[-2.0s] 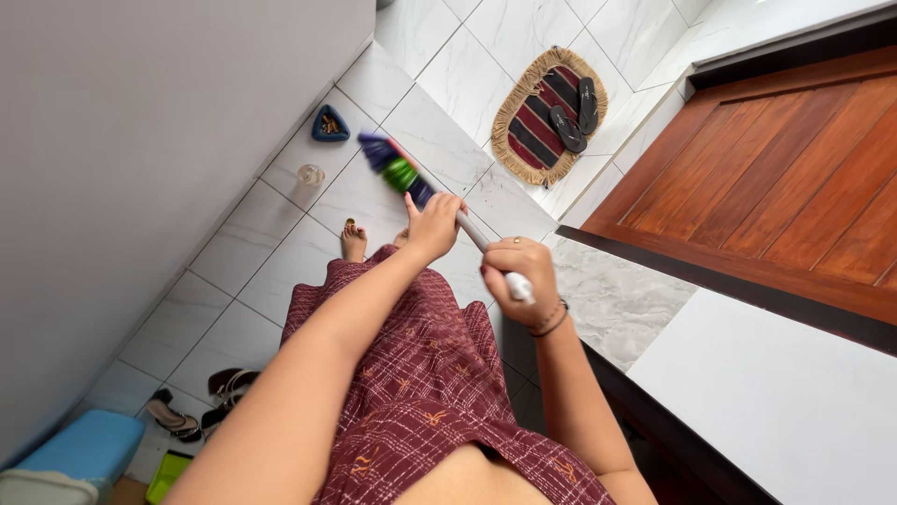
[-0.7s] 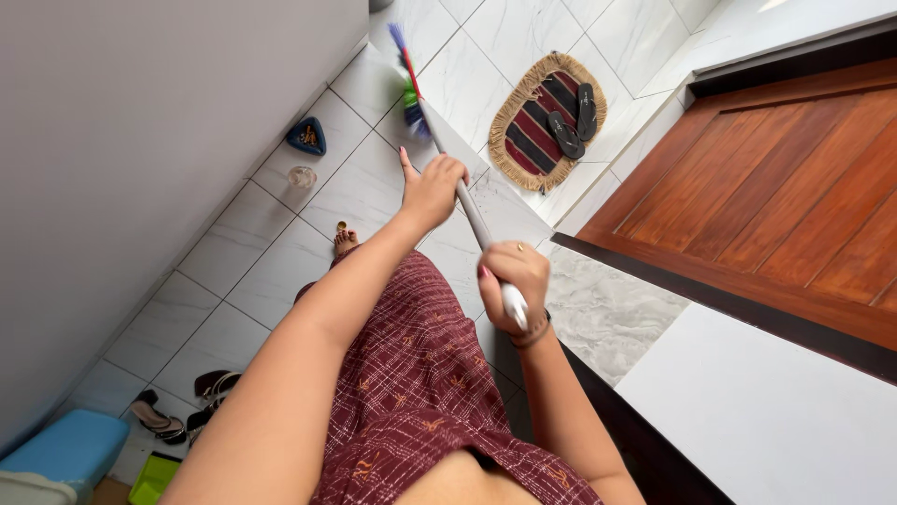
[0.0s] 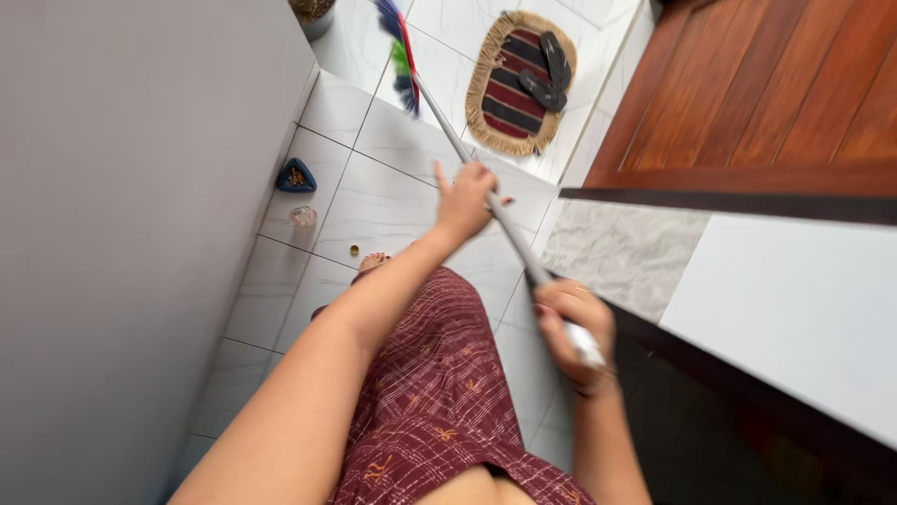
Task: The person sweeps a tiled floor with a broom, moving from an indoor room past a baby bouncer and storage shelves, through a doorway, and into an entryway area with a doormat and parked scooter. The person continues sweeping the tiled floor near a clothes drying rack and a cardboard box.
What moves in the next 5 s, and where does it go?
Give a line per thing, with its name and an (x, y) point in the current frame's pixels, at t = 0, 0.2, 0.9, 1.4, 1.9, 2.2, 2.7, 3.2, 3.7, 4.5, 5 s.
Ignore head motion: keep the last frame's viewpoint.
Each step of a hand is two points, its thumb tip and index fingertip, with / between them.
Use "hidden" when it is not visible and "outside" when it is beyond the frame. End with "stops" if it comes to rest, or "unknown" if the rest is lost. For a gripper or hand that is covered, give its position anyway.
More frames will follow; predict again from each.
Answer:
broom with purple and green bristles: (454, 143) (523, 259) (495, 205) (523, 328) (550, 403) (537, 263) (573, 221) (478, 98) (632, 17) outside outside
left hand: (503, 201)/(494, 195) (577, 329)/(561, 321) (474, 247)/(471, 244) (505, 361)/(506, 364) (521, 432)/(527, 437) (505, 294)/(506, 303) (541, 263)/(551, 272) (492, 162)/(505, 154) (634, 110)/(631, 96) (566, 79)/(565, 66) (534, 8)/(533, 7)
right hand: (547, 313)/(547, 314) (685, 481)/(676, 481) (496, 361)/(495, 362) (546, 495)/(545, 487) outside (540, 404)/(538, 407) (617, 312)/(610, 316) (606, 178)/(600, 187) (720, 110)/(731, 105) (635, 58)/(642, 60) outside

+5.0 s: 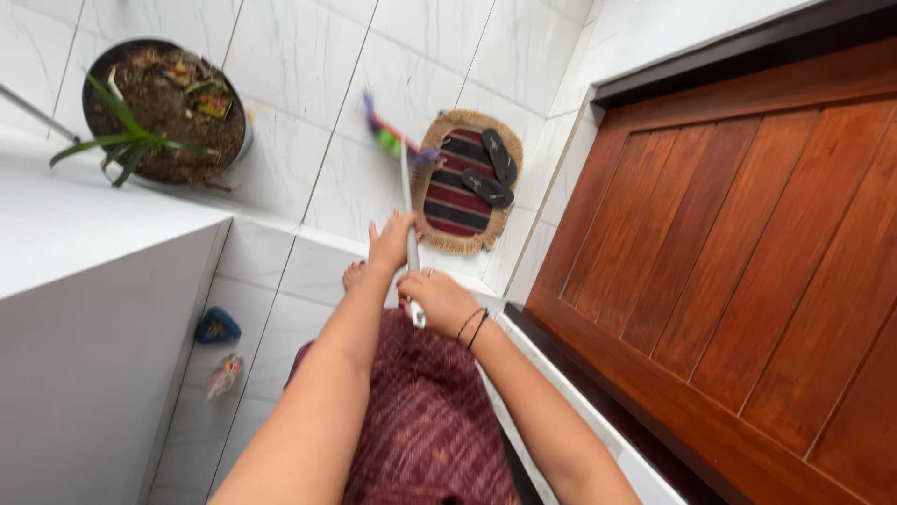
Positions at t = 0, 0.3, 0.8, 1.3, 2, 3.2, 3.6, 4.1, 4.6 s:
broom with purple and green bristles: (408, 198) (368, 171) (412, 118) (458, 90) outside (327, 45) outside outside (318, 58)
left hand: (422, 230)/(421, 229) (417, 216)/(411, 203) (434, 138)/(427, 131) (488, 111)/(487, 111) (489, 11)/(492, 10) (364, 40)/(357, 35) outside outside (346, 41)/(341, 39)
right hand: (408, 302)/(406, 297) (467, 278)/(467, 275) (458, 209)/(463, 206) (529, 135)/(530, 136) outside outside outside outside outside

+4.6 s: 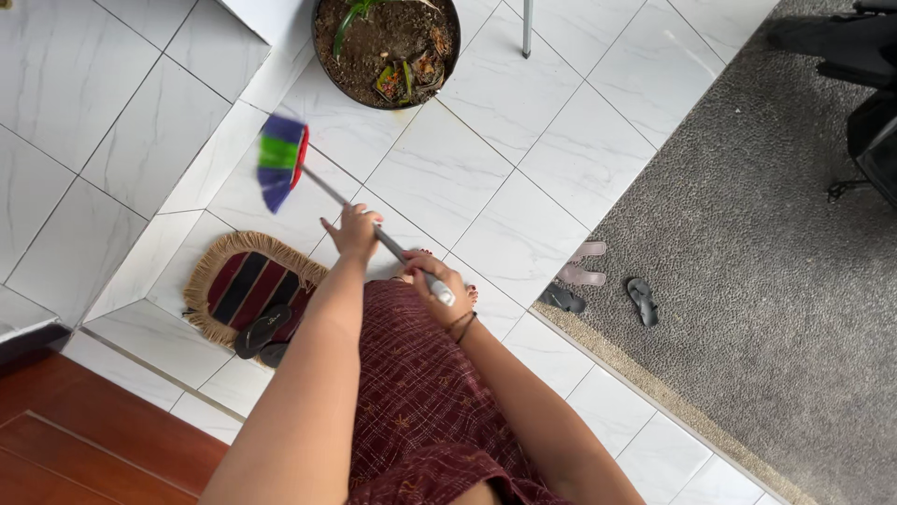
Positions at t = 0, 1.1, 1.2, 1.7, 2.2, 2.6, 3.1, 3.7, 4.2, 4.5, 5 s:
broom with purple and green bristles: (339, 199) (526, 174) (542, 171) (795, 211) (765, 149) outside outside outside outside outside outside
left hand: (374, 230)/(379, 226) (534, 230)/(531, 228) (541, 220)/(538, 222) (730, 273)/(736, 272) (699, 216)/(710, 214) (847, 176)/(852, 175) outside outside outside outside outside
right hand: (411, 277)/(400, 274) (605, 310)/(595, 306) (613, 285)/(606, 279) (860, 329)/(860, 318) (843, 215)/(836, 212) outside outside outside outside outside outside

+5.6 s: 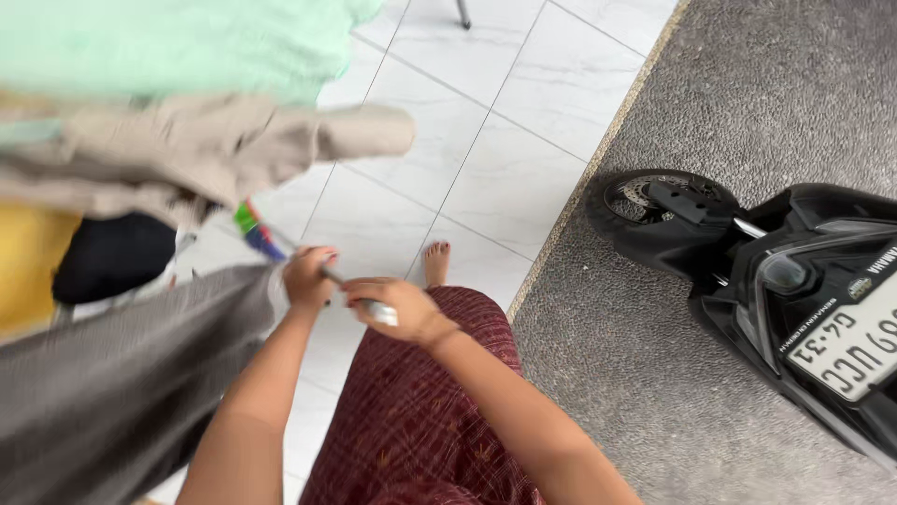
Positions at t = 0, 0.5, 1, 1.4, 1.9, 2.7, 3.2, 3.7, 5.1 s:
broom with purple and green bristles: (290, 247) (361, 91) (488, 106) (695, 317) (580, 162) (611, 8) outside outside outside
left hand: (340, 257)/(335, 248) (386, 125)/(391, 117) (497, 176)/(509, 175) (676, 329)/(686, 330) (580, 222)/(593, 218) (614, 115)/(630, 108) outside outside outside
right hand: (358, 313)/(351, 307) (425, 145)/(421, 138) (552, 221)/(548, 209) (742, 378)/(740, 366) (667, 261)/(662, 249) (765, 65)/(755, 56) outside outside outside

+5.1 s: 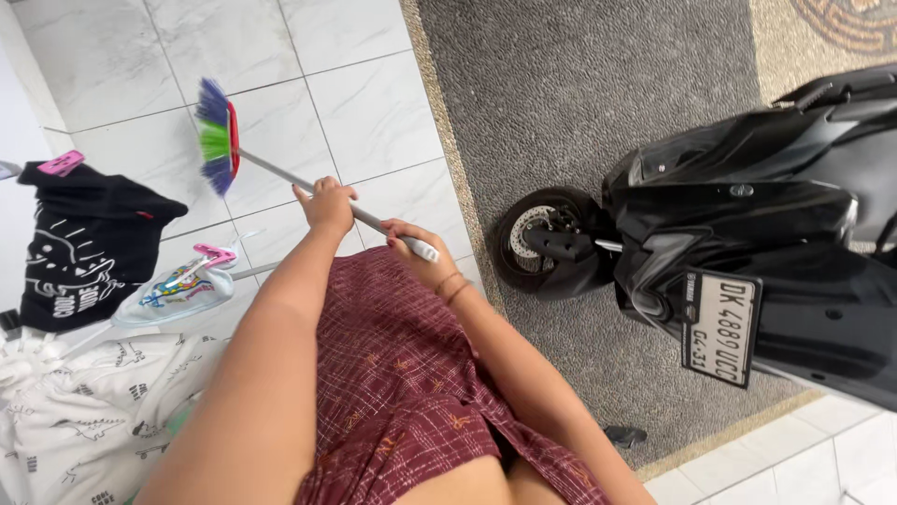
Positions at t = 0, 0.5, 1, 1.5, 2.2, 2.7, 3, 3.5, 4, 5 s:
broom with purple and green bristles: (294, 181) (571, 214) (586, 442) outside outside outside outside outside outside outside
left hand: (356, 211)/(364, 204) (555, 255)/(551, 251) (539, 464)/(538, 463) outside outside outside outside outside outside outside
right hand: (393, 248)/(385, 238) (525, 337)/(523, 319) outside outside outside outside outside outside outside outside

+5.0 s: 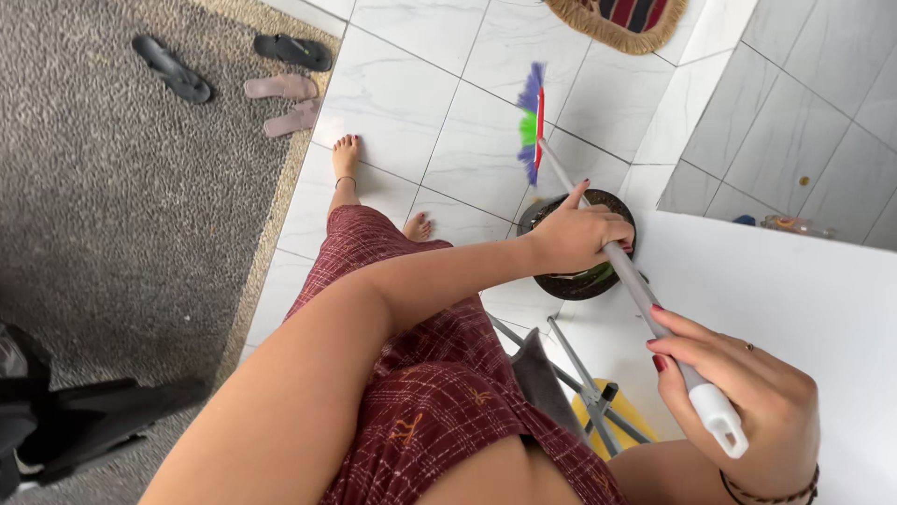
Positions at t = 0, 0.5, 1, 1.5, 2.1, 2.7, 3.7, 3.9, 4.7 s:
broom with purple and green bristles: (568, 185) (476, 193) (302, 157) (259, 324) (275, 143) (285, 165) (291, 53) (441, 64) outside
left hand: (607, 252)/(615, 248) (538, 240)/(545, 226) (380, 153)/(386, 143) (329, 253)/(308, 243) (255, 125)/(226, 117) (359, 151)/(360, 136) (367, 98)/(373, 93) (426, 107)/(429, 103) outside
right hand: (666, 355)/(661, 339) (634, 301)/(623, 282) (400, 205)/(382, 199) (331, 230)/(317, 241) (349, 178)/(338, 185) (451, 155)/(432, 174) (417, 80)/(413, 77) (489, 17)/(483, 14) outside

